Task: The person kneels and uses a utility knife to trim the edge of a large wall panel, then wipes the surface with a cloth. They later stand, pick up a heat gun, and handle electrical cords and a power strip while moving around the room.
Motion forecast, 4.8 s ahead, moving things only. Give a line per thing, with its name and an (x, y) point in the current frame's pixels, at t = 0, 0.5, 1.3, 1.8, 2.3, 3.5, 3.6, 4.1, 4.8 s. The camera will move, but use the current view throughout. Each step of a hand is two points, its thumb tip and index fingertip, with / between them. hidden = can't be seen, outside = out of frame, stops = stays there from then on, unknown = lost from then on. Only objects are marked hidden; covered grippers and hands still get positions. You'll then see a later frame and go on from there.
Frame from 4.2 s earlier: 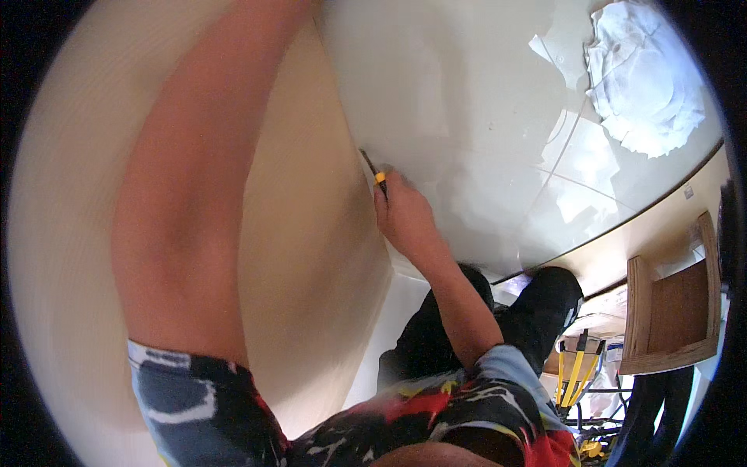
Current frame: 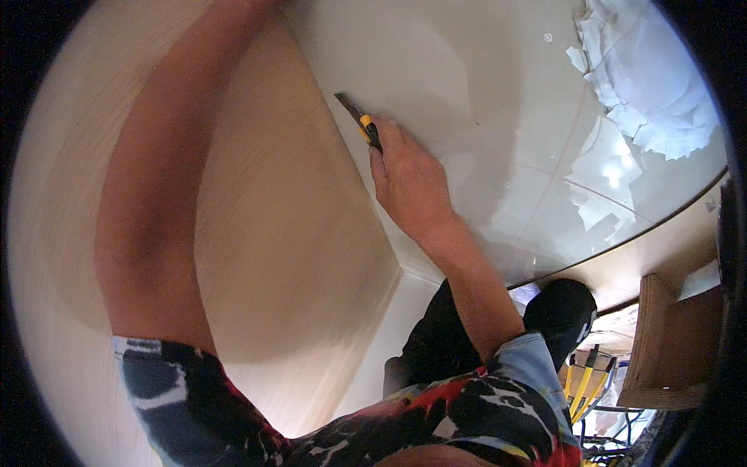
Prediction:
yellow and black utility knife: (366, 126) (358, 121) (681, 124) (644, 69) (649, 25) (561, 145) stops
right hand: (377, 153)/(374, 113) (373, 162)/(355, 120) (659, 125)/(683, 121) (613, 93)/(640, 83) (625, 41)/(631, 14) (568, 261)/(588, 231) (560, 269)/(578, 239) (564, 280)/(582, 251) (576, 280)/(598, 251)

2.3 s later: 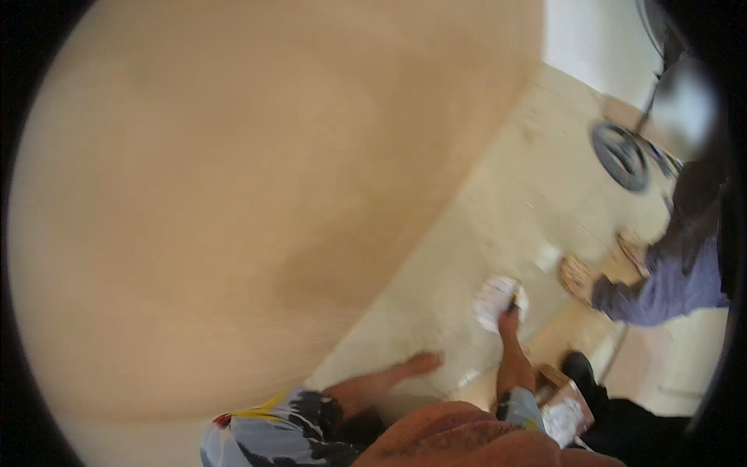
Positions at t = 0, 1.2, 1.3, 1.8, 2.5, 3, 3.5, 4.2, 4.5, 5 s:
yellow and black utility knife: (515, 304) (455, 347) stops
left hand: (439, 368)/(439, 362) (369, 411)/(368, 404) (365, 410)/(365, 405) (367, 412)/(367, 406) (371, 411)/(370, 404) (92, 220)/(53, 196) unknown
right hand: (501, 313)/(511, 304) (441, 408)/(456, 394) (434, 414)/(449, 397) (437, 418)/(452, 402) (446, 415)/(462, 400) (445, 385)/(461, 378) (459, 325)/(473, 307) (481, 321)/(484, 315) (463, 362)/(471, 356) (451, 384)/(459, 377)

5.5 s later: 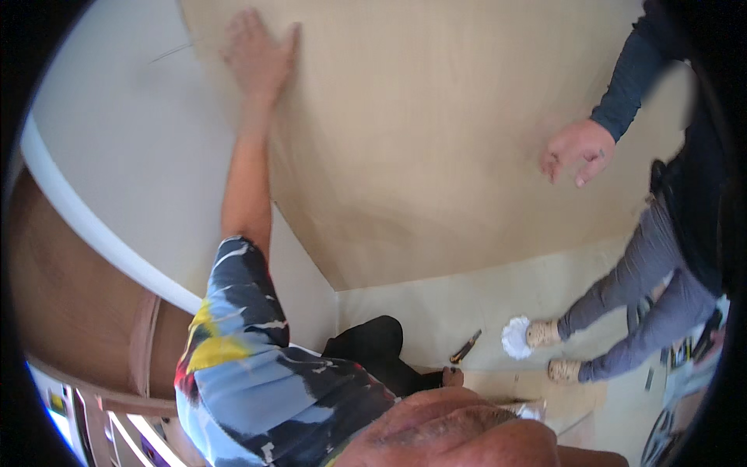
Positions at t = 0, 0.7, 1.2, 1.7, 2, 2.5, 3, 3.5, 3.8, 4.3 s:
yellow and black utility knife: (465, 349) (465, 349) (465, 349) (465, 349) (465, 349) (465, 349) (465, 349) (463, 349) (451, 342) (461, 283)
left hand: (294, 26)/(245, 12) (265, 0)/outside (283, 46)/(253, 32) (420, 243)/(420, 232) (416, 354)/(419, 343) (393, 362)/(396, 355) (386, 360)/(391, 353) (398, 346)/(397, 343) (479, 308)/(485, 302) (520, 298)/(537, 298)
right hand: (445, 367)/(450, 369) (446, 405)/(446, 409) (523, 354)/(526, 347) unknown

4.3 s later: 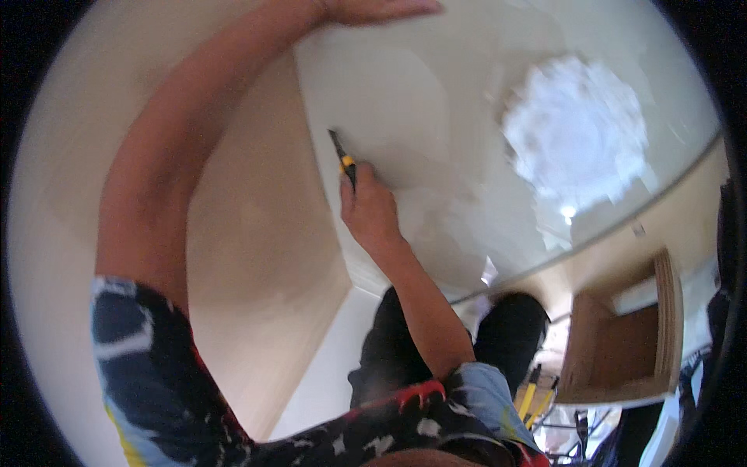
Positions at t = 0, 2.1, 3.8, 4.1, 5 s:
yellow and black utility knife: (348, 165) (342, 203) (339, 202) (340, 211) (475, 235)
right hand: (352, 178)/(363, 177) (342, 207)/(354, 201) (335, 212)/(348, 208) (339, 222)/(352, 220) (473, 224)/(500, 194)

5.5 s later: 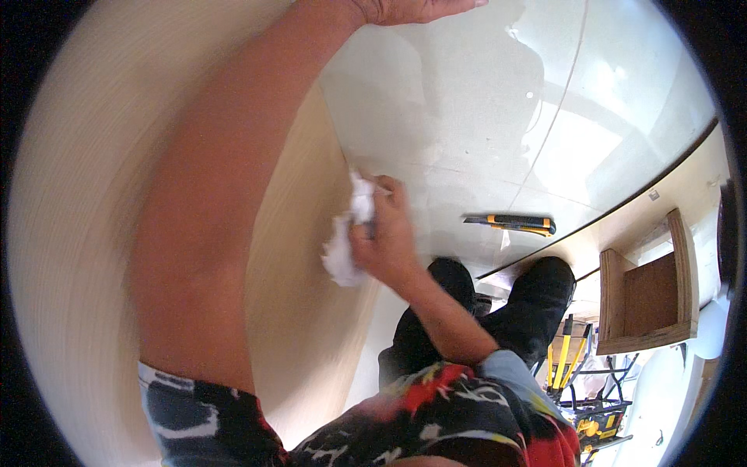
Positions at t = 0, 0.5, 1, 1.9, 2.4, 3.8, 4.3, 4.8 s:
round white cloth rag: (350, 231) (331, 213) (327, 218) (335, 196) (334, 185) (576, 108) (576, 113) (576, 102)
left hand: outside outside (470, 2)/outside (464, 7)/outside (458, 3)/outside (445, 0)/outside stops
right hand: (359, 222)/(369, 171) (338, 210)/(336, 163) (335, 217)/(335, 171) (343, 197)/(338, 156) (345, 195)/(338, 156) (533, 103)/(569, 57) (535, 103)/(570, 61) (543, 95)/(564, 58)

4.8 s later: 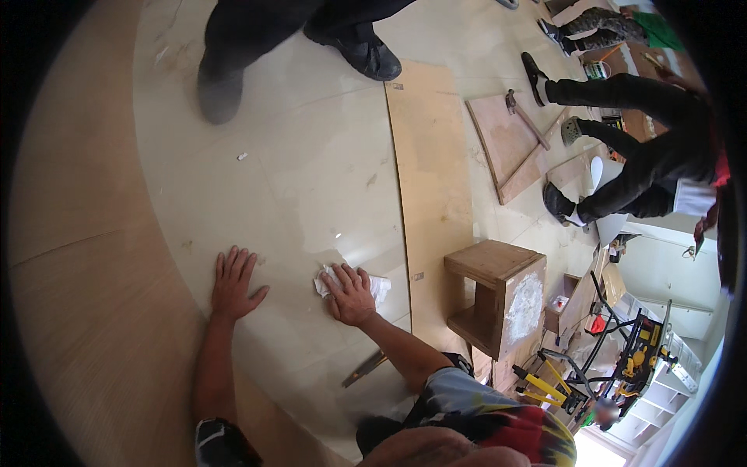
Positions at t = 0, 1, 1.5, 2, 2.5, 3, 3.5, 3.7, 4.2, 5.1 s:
round white cloth rag: (351, 284) (348, 284) (354, 289) (342, 293) (380, 302) (380, 302) (380, 302) (380, 302) (380, 302) hidden
left hand: (264, 288)/(252, 255) (260, 274)/(254, 246) (266, 280)/(259, 247) (262, 295)/(249, 283) (363, 438)/(338, 430) (393, 431)/(341, 426) (398, 444)/(373, 427) (514, 405)/(491, 413) (592, 433)/(581, 431) (635, 309)/(626, 308)
right hand: (330, 298)/(324, 274) (325, 294)/(325, 271) (330, 299)/(329, 273) (324, 309)/(312, 282) (489, 321)/(512, 283) (475, 328)/(496, 284) (554, 383)/(547, 355) (530, 445)/(524, 430) (530, 463)/(522, 459) (614, 395)/(604, 399)

